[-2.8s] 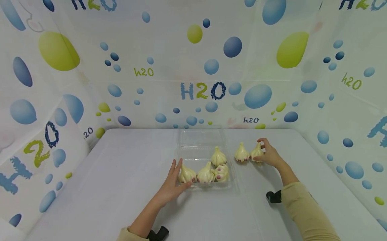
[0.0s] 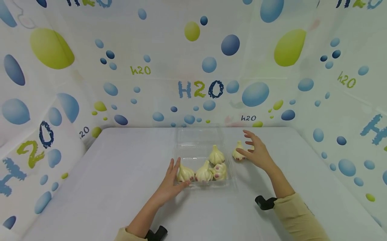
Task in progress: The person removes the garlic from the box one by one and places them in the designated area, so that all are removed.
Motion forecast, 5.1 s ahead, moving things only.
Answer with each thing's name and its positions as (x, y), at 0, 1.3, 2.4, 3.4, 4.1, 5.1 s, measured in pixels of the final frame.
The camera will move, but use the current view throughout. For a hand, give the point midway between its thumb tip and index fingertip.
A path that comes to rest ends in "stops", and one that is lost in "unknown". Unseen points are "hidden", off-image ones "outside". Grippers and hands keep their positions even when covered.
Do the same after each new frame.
cream garlic bulb: (216, 156) (216, 156) (216, 156) (213, 155) (213, 154) (218, 148)
right hand: (235, 140) (220, 142) (208, 149) (205, 150) (205, 151) (211, 145)

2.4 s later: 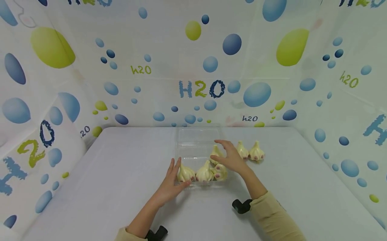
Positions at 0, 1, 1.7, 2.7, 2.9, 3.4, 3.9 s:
cream garlic bulb: (216, 155) (214, 155) (213, 154) (219, 148) (221, 147) (233, 145) (245, 144)
right hand: (208, 149) (206, 150) (205, 151) (212, 145) (215, 144) (227, 141) (240, 140)

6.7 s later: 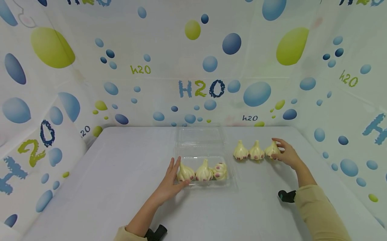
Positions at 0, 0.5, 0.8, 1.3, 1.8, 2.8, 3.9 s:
right hand: (267, 147) (265, 147) (265, 147) (269, 144) (272, 143) (263, 144) (241, 140)

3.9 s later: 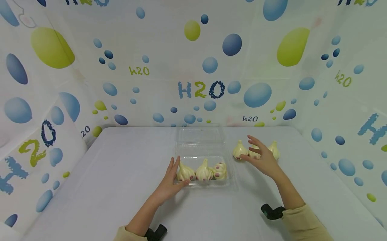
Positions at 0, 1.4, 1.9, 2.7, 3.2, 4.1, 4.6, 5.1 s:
right hand: (240, 146) (208, 159) (194, 163) (181, 168) (177, 173) (172, 176) (172, 175) (177, 172)

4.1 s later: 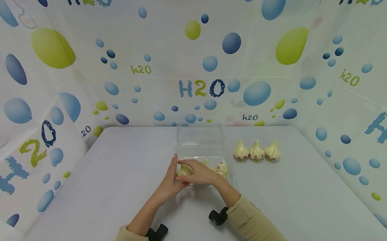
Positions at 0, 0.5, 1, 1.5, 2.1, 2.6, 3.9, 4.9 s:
cream garlic bulb: (186, 171) (185, 171) (187, 168) (192, 162) (201, 159) (211, 156) (234, 153) (244, 159)
right hand: (172, 169) (172, 169) (178, 166) (184, 158) (195, 157) (206, 153) (228, 151) (240, 157)

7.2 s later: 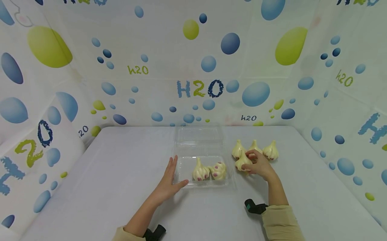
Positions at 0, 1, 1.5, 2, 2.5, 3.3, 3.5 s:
right hand: (239, 160) (242, 154) (242, 148) (231, 148) (219, 151) (202, 157) (199, 159)

